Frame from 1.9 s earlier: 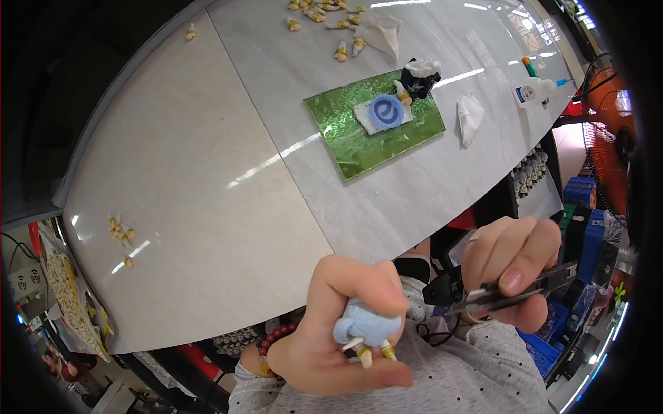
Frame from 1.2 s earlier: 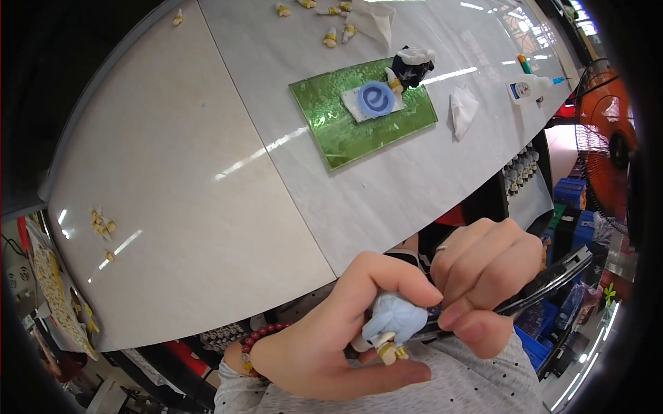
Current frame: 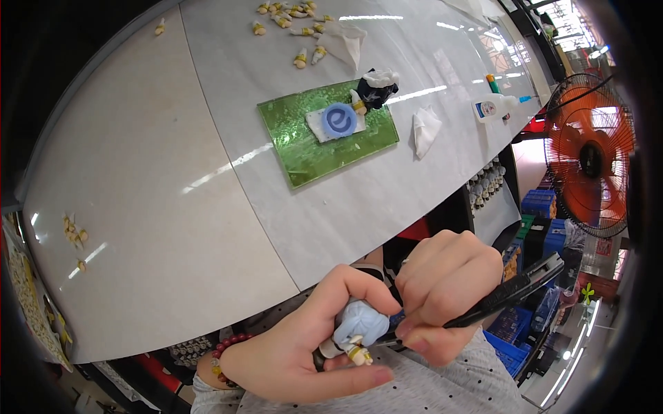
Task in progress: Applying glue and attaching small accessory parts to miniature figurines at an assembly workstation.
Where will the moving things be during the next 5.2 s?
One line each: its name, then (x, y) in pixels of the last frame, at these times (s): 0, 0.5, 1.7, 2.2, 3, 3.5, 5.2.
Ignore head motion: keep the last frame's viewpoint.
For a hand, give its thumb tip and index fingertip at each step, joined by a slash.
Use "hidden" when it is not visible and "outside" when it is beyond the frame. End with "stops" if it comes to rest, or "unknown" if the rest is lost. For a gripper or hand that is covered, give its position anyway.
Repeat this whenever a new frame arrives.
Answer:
blue-haired miniature figurine: (359, 330) hidden (328, 320) (330, 320) (316, 330) (327, 321) (303, 301)
black utility knife: (479, 308) (479, 306) (448, 113) stops
crumpled white tissue: (425, 130) (425, 130) (425, 130) (451, 162) (394, 316) (385, 345) (421, 128)
right hand: (406, 333)/(415, 325) (402, 330)/(433, 320) (473, 126)/(480, 77) (449, 168)/(445, 153) (374, 336)/(396, 301) (365, 350)/(380, 324) (444, 150)/(453, 110)

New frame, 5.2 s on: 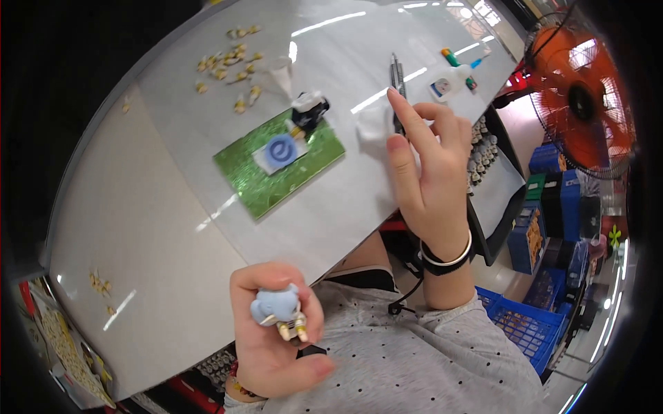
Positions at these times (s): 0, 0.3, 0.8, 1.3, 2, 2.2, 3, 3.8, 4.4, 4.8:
blue-haired miniature figurine: (280, 312) (285, 312) (378, 291) (482, 214) (488, 216) (488, 216) hidden hidden hidden hidden
left hand: (338, 364)/(283, 275) (333, 360)/(282, 278) (421, 354)/(337, 220) (571, 328)/(592, 312) (547, 345)/(513, 363) (472, 290)/(477, 264) (423, 298)/(405, 313) (432, 288)/(388, 318) (429, 291)/(386, 330) (435, 289)/(388, 327)
right hand: (404, 143)/(404, 100) (430, 234)/(438, 110) (384, 308)/(374, 275) (483, 220)/(487, 215) (481, 225)/(489, 195) (523, 319)/(503, 189) (448, 400)/(372, 242) (435, 400)/(360, 263) (472, 397)/(398, 258) (460, 406)/(436, 322)

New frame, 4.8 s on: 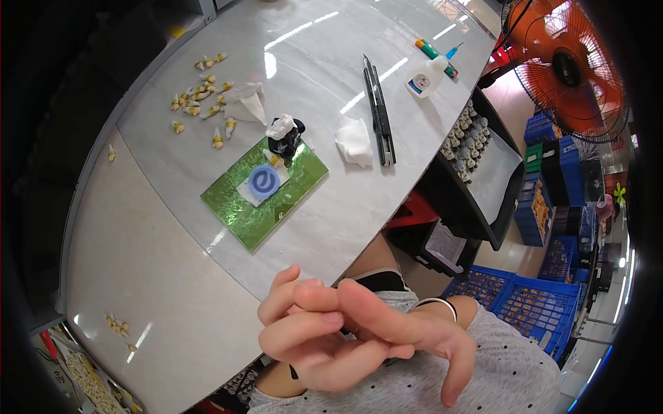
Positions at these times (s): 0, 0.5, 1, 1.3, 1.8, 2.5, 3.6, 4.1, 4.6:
left hand: (425, 302)/(383, 342) (423, 349)/(376, 343) (415, 298)/(380, 341) (410, 351)/(368, 338) (369, 318)/(358, 311) (374, 322)/(366, 315) (369, 315)/(364, 304) (373, 318)/(365, 305) (368, 320)/(364, 307)
right hand: (469, 404)/(396, 359) (480, 400)/(341, 268) (471, 400)/(335, 282) (468, 396)/(385, 338) (409, 403)/(338, 273) (425, 399)/(346, 269) (419, 402)/(349, 259) (412, 403)/(347, 264) unknown

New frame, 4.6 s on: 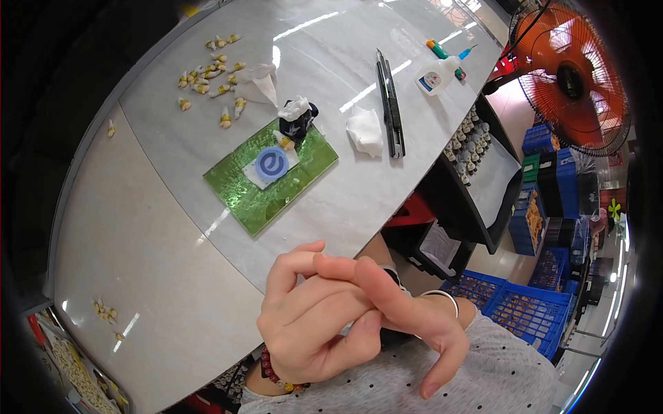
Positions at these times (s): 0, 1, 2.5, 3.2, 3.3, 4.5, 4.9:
left hand: (374, 312)/(371, 299) (411, 346)/(383, 332) (406, 354)/(388, 351) (406, 351)/(396, 352) (404, 346)/(397, 347) (393, 374)/(392, 352) (401, 369)/(404, 350)

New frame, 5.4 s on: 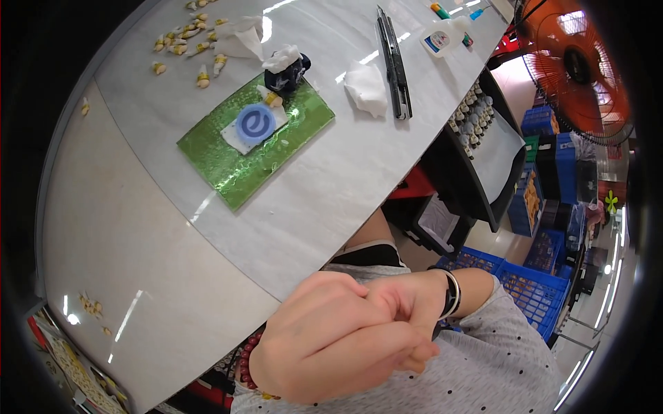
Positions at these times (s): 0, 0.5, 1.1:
left hand: (417, 327)/(416, 330) (400, 342)/(410, 330) (407, 351)/(414, 339)

